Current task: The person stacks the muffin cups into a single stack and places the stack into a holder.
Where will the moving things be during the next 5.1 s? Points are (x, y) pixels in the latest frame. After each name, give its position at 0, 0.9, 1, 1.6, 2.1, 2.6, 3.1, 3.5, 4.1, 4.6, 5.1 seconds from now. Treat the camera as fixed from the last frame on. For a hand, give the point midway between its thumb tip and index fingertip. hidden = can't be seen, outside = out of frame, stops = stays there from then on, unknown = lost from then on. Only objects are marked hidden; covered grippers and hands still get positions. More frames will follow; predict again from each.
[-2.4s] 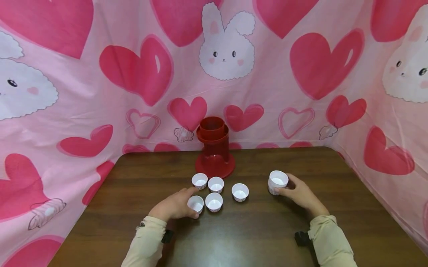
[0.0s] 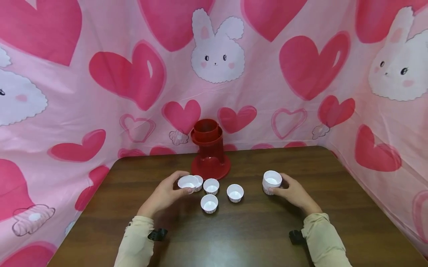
white paper muffin cup: (188, 183) (204, 179) (207, 177) (231, 173) (256, 171) (266, 173) (274, 174) (273, 177) stops
left hand: (190, 184) (206, 177) (209, 176) (232, 173) (259, 170) (269, 173) (277, 174) (275, 177) (275, 178) (268, 186) (215, 178)

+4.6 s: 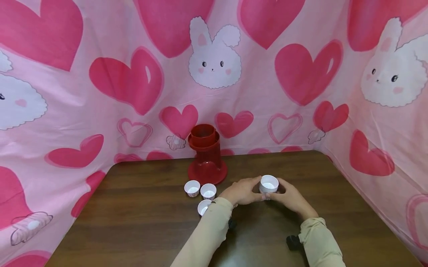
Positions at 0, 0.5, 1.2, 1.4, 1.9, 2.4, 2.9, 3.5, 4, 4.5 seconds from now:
white paper muffin cup: (192, 188) (192, 188) (192, 187) (192, 187) (192, 188) (192, 187) (191, 179) (196, 177) (219, 174) (251, 176)
left hand: (265, 190) (212, 182) (192, 187) (192, 189) (194, 189) (192, 188) (192, 180) (197, 176) (219, 172) (252, 176)

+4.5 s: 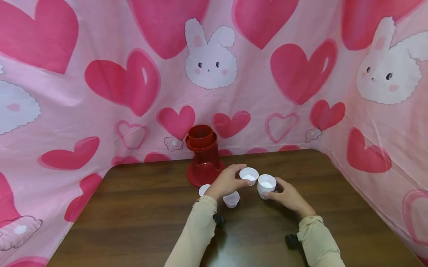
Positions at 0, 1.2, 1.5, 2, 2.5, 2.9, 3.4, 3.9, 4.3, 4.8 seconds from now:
white paper muffin cup: (249, 176) (266, 178) (267, 181) stops
left hand: (250, 175) (269, 178) (269, 182) (268, 180) (268, 181) (263, 178) (225, 184) (202, 204) (204, 211) (207, 215)

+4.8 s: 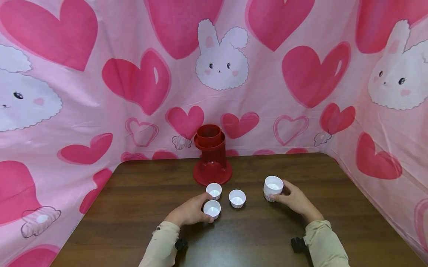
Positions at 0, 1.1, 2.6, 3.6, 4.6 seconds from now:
white paper muffin cup: (212, 209) (217, 200) (263, 178) (274, 179) (274, 185)
left hand: (213, 214) (219, 201) (266, 178) (277, 178) (276, 187)

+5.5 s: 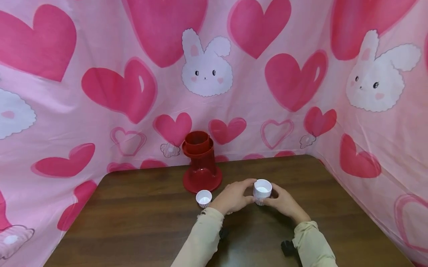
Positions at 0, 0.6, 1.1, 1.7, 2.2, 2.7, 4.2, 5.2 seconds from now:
white paper muffin cup: (204, 198) (204, 198) (203, 198) (203, 197) (201, 193) (204, 189) (243, 185) (257, 182)
left hand: (257, 192) (213, 189) (206, 197) (204, 200) (204, 194) (206, 190) (245, 185) (260, 183)

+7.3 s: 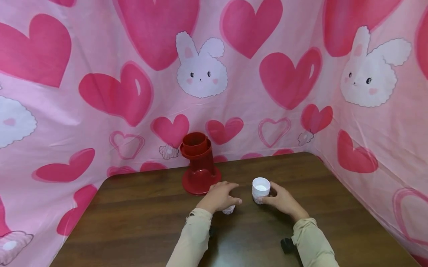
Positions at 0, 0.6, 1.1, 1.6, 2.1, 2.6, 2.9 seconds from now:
white paper muffin cup: (229, 209) (226, 203) (226, 202) (229, 194) (237, 184) (252, 178) (258, 179)
left hand: (241, 196) (230, 203) (229, 204) (232, 194) (240, 185) (255, 178) (261, 180)

